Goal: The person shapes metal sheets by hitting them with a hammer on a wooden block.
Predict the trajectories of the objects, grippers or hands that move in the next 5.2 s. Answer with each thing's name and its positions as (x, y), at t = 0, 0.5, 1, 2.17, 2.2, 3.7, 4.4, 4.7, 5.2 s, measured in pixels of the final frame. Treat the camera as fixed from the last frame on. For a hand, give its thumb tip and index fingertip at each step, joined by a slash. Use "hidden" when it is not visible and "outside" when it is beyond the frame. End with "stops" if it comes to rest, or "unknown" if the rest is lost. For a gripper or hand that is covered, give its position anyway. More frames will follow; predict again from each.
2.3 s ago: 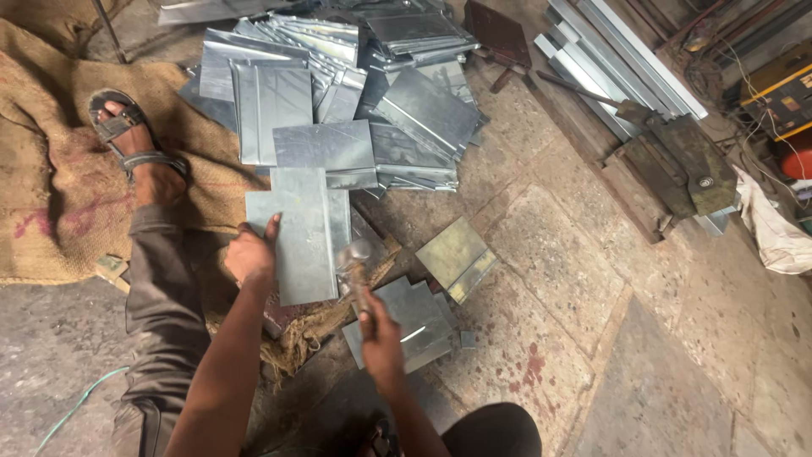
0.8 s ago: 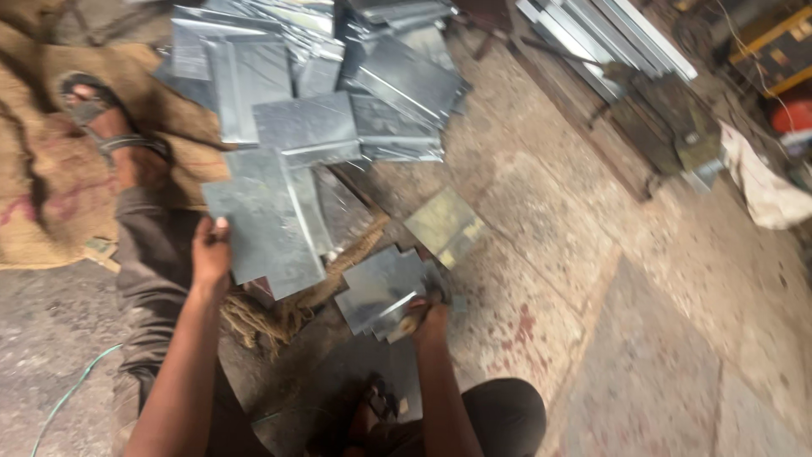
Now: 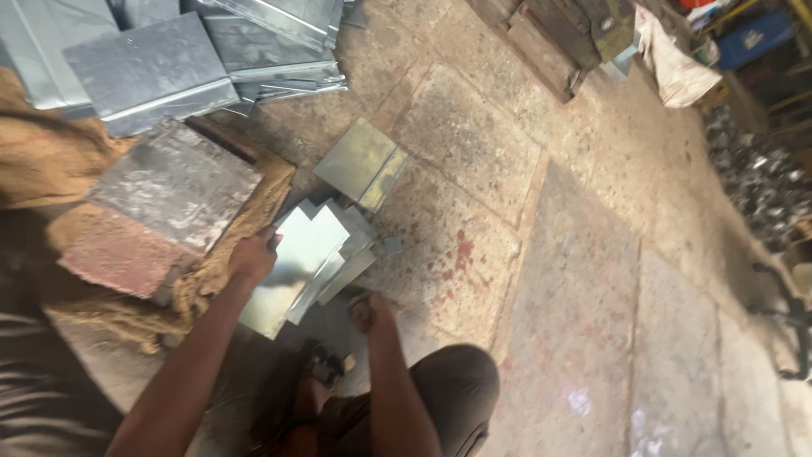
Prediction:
wooden-handled hammer: (360, 305) (358, 307) (355, 319) (403, 224) (400, 218) (258, 198) (326, 190) (266, 224) (250, 246)
metal sheet with notched corners: (294, 264) (330, 254) stops
rectangular metal sheet with ridge: (362, 164) (362, 164) (376, 156) (190, 246) (188, 246) (202, 282) stops
left hand: (279, 238)/(276, 233) (314, 192)/(297, 175) (362, 158)/(357, 172) (109, 309)/(89, 320) (105, 305)/(92, 310) (171, 314)/(136, 327) (164, 304)/(132, 318) stops
right hand: (360, 291)/(358, 293) (347, 299)/(347, 309) (351, 309)/(357, 313) (388, 244)/(392, 239) (385, 245)/(389, 239) (274, 259)/(285, 265) (295, 251)/(295, 254) (267, 262)/(286, 266) (261, 277)/(285, 276)

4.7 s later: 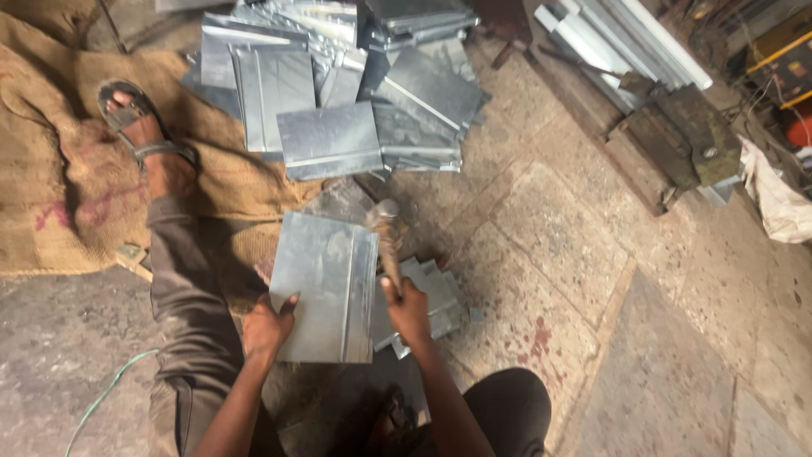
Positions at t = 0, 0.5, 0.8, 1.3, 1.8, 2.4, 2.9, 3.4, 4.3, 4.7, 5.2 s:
wooden-handled hammer: (390, 250) (374, 263) (436, 235) (397, 239) (384, 268) (384, 254) (404, 237) (397, 236) (382, 262) (649, 313) (488, 240)
rectangular metal sheet with ridge: (324, 288) (322, 284) (325, 279) (326, 274) (325, 281) (321, 282) (322, 283) (327, 262) (315, 193) stops
left hand: (296, 293)/(269, 297) (295, 294)/(271, 299) (296, 287)/(268, 289) (299, 285)/(272, 288) (297, 285)/(270, 290) (294, 289)/(269, 293) (297, 291)/(269, 298) (297, 268)/(275, 265) (291, 206)/(275, 220) stops
right hand: (383, 278)/(393, 287) (376, 288)/(390, 294) (422, 273)/(420, 283) (394, 279)/(396, 292) (381, 296)/(389, 308) (384, 283)/(396, 291) (396, 272)/(396, 284) (392, 269)/(391, 281) (380, 294)/(378, 305) (478, 305)/(470, 298) (454, 295)/(441, 293)

